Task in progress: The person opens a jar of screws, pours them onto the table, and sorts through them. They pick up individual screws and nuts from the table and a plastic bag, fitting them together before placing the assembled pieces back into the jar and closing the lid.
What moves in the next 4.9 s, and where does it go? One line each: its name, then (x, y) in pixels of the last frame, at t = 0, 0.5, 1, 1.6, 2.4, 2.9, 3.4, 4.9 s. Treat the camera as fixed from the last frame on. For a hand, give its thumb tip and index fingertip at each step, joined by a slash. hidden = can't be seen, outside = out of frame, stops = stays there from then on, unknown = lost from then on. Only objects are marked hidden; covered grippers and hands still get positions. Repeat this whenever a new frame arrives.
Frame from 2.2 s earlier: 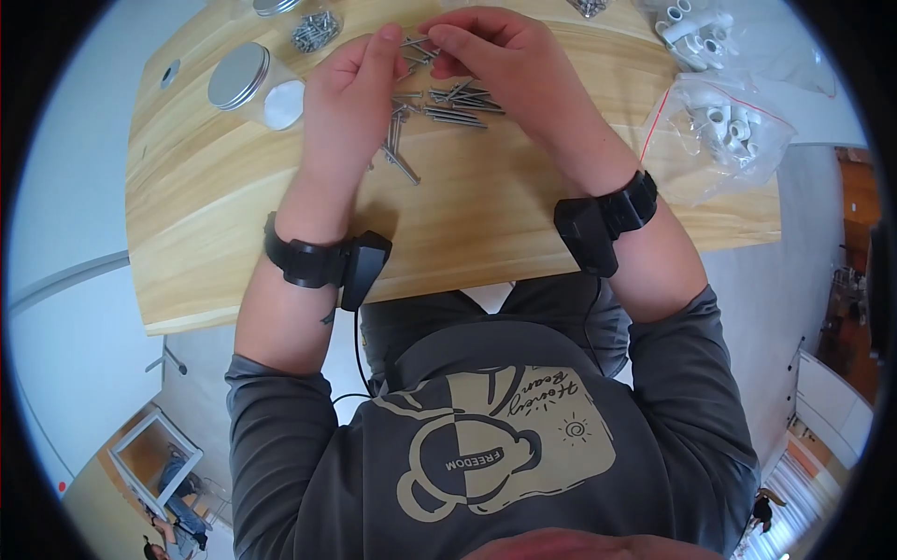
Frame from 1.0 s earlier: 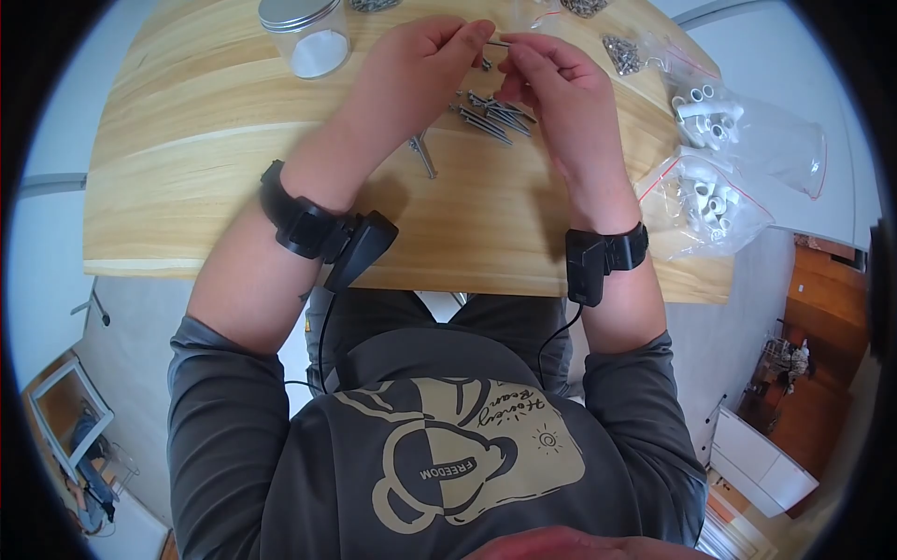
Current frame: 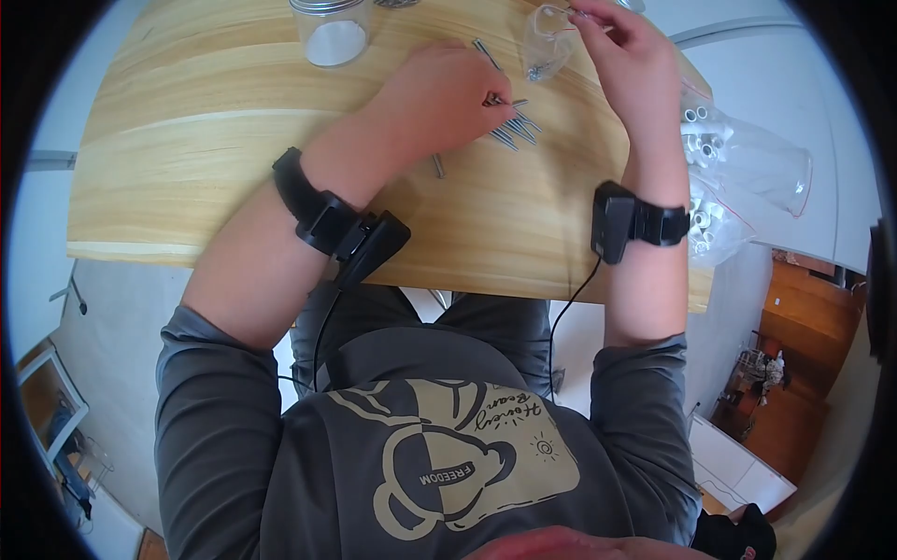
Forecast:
long silver screw: hidden hidden (471, 69) (483, 73) (505, 43) stops
left hand: (505, 110)/(495, 103) (476, 70)/(480, 61) (460, 70)/(469, 55) (469, 71)/(471, 59) (500, 46)/(491, 38) (504, 26)/(474, 59) (502, 30)/(477, 50) (491, 26)/(466, 55)
right hand: (588, 16)/(579, 5) (579, 23)/(568, 9) (501, 85)/(499, 72) (493, 80)/(490, 72) (532, 52)/(517, 47) (534, 55)/(519, 41) (544, 50)/(520, 38) (542, 53)/(523, 42)

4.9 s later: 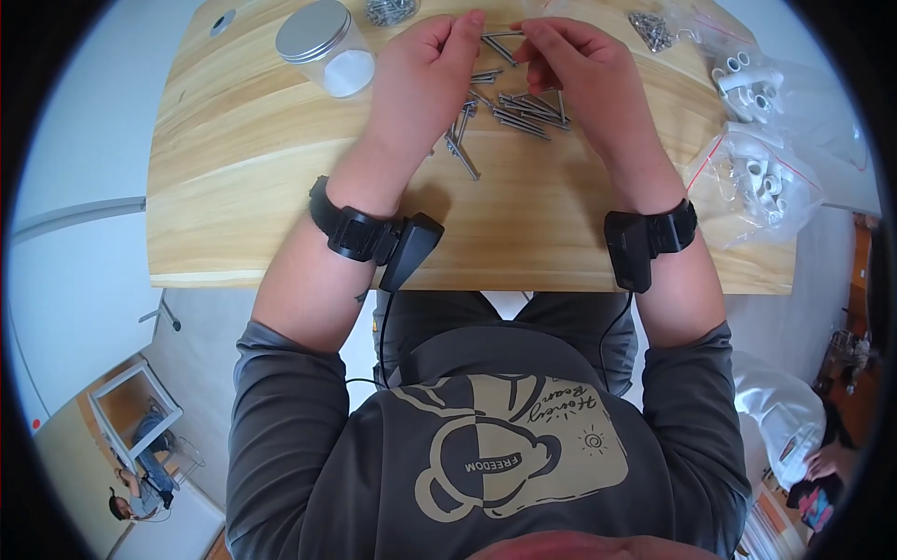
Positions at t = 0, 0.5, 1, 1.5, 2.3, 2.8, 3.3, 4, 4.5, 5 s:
long silver screw: (500, 35) (503, 33) (531, 90) hidden hidden hidden hidden hidden hidden hidden
long silver screw: hidden hidden hidden hidden (503, 62) (502, 42) (502, 22) (497, 22) (495, 20) (510, 24)
small metal nut: (523, 32) (555, 3) hidden hidden hidden hidden hidden hidden hidden hidden
left hand: (472, 21)/(463, 55) (474, 18)/(470, 53) (526, 100)/(508, 91) (520, 101)/(508, 95) (487, 71)/(487, 47) (502, 52)/(503, 34) (479, 27)/(485, 16) (470, 25)/(475, 27) (472, 26)/(476, 25) (488, 36)/(486, 32)
right hand: (537, 32)/(518, 26) (563, 18)/(554, 7) outside (515, 44)/(518, 38) (525, 70)/(532, 67) (521, 56)/(525, 54) (524, 27)/(512, 21) (528, 24)/(526, 16) (523, 20)/(512, 24) (528, 27)/(518, 23)

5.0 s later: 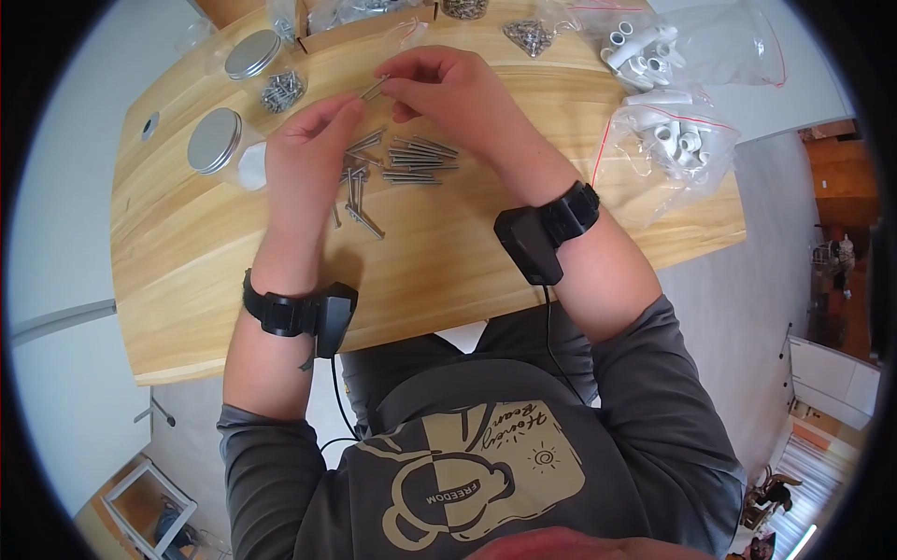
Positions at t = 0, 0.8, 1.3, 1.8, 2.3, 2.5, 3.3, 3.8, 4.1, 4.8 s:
left hand: (356, 105)/(357, 100) (355, 106)/(359, 100) (354, 105)/(357, 100) (353, 108)/(358, 104) (360, 117)/(368, 114) (347, 106)/(361, 107) (354, 109)/(362, 120) (354, 103)/(357, 143) stops

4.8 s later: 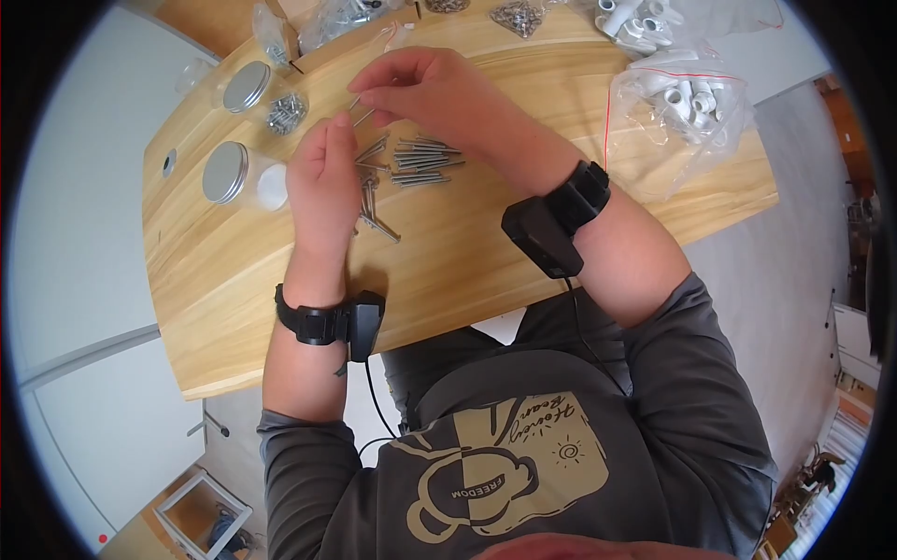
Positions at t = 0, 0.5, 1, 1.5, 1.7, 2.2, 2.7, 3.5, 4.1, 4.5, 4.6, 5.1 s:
right hand: (363, 98)/(357, 95) (365, 90)/(361, 96) (360, 98)/(364, 113) (364, 99)/(365, 109) (365, 98)/(356, 101) (369, 93)/(362, 95) (356, 91)/(362, 100) (368, 92)/(363, 95) (368, 97)/(369, 111) (369, 93)/(365, 101) (371, 93)/(364, 94) (382, 92)/(369, 93)

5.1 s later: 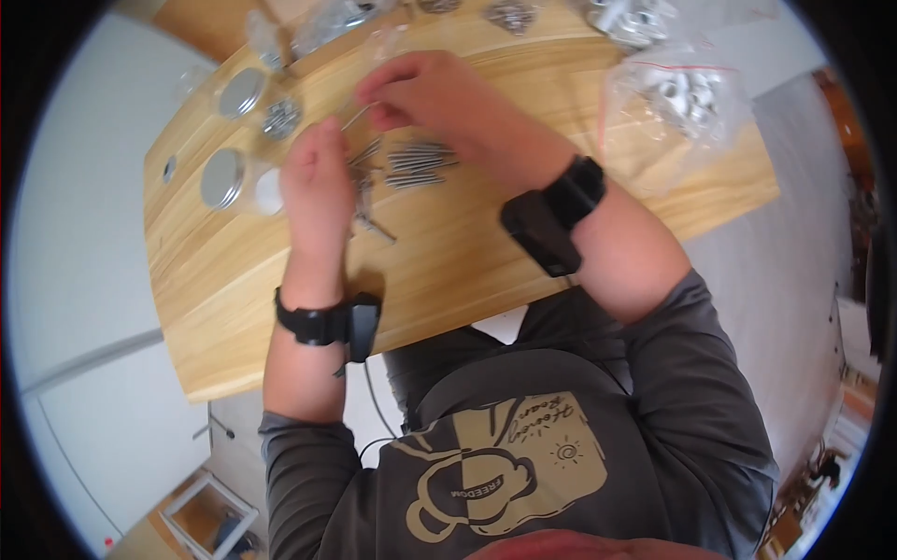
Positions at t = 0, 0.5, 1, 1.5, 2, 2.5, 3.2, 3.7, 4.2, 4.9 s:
long silver screw: (343, 109) (345, 104) (342, 107) (342, 107) (340, 106) (339, 105) (336, 105) (339, 105) (364, 119) (397, 140)
small metal nut: (364, 95) (359, 99) (359, 107) (358, 103) (358, 98) (357, 104) (359, 102) (357, 102) (383, 45) hidden
left hand: (330, 122)/(345, 150) (330, 119)/(346, 147) (329, 121)/(347, 148) (328, 121)/(346, 148) (328, 120)/(346, 147) (325, 119)/(342, 148) (323, 118)/(341, 148) (325, 117)/(341, 149) (357, 127)/(359, 134) (398, 156)/(392, 159)
right hand: (374, 95)/(361, 96) (363, 98)/(363, 104) (360, 105)/(360, 105) (357, 105)/(363, 117) (362, 103)/(363, 108) (366, 115)/(364, 114) (363, 108)/(364, 117) (366, 111)/(364, 117) (394, 38)/(386, 39) (372, 39)/(368, 39)

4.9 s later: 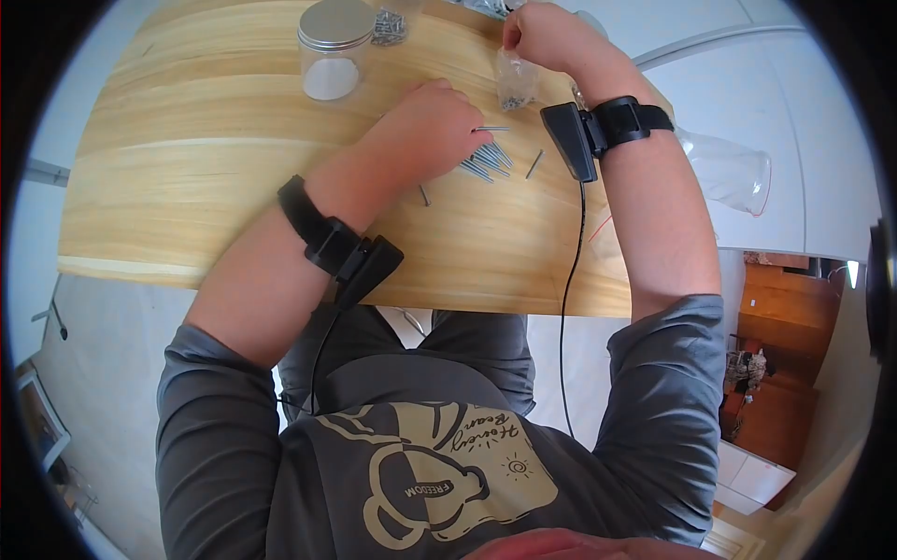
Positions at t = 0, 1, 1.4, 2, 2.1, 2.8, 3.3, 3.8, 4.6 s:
long silver screw with nut: hidden hidden hidden (459, 121) (460, 122) (470, 113) (481, 107) (490, 104) (496, 92)
left hand: (483, 141)/(467, 138) (463, 104)/(464, 94) (449, 113)/(446, 98) (451, 124)/(455, 114) (452, 124)/(457, 112) (462, 113)/(470, 103) (475, 113)/(474, 107) (496, 117)/(496, 101) (482, 90)/(480, 83)
right hand: (519, 45)/(512, 41) (508, 138)/(504, 130) (498, 133)/(499, 123) (477, 133)/(479, 119) (476, 133)/(477, 122) (487, 122)/(492, 115) (491, 117)/(488, 102) (507, 109)/(506, 100) (516, 104)/(508, 90)

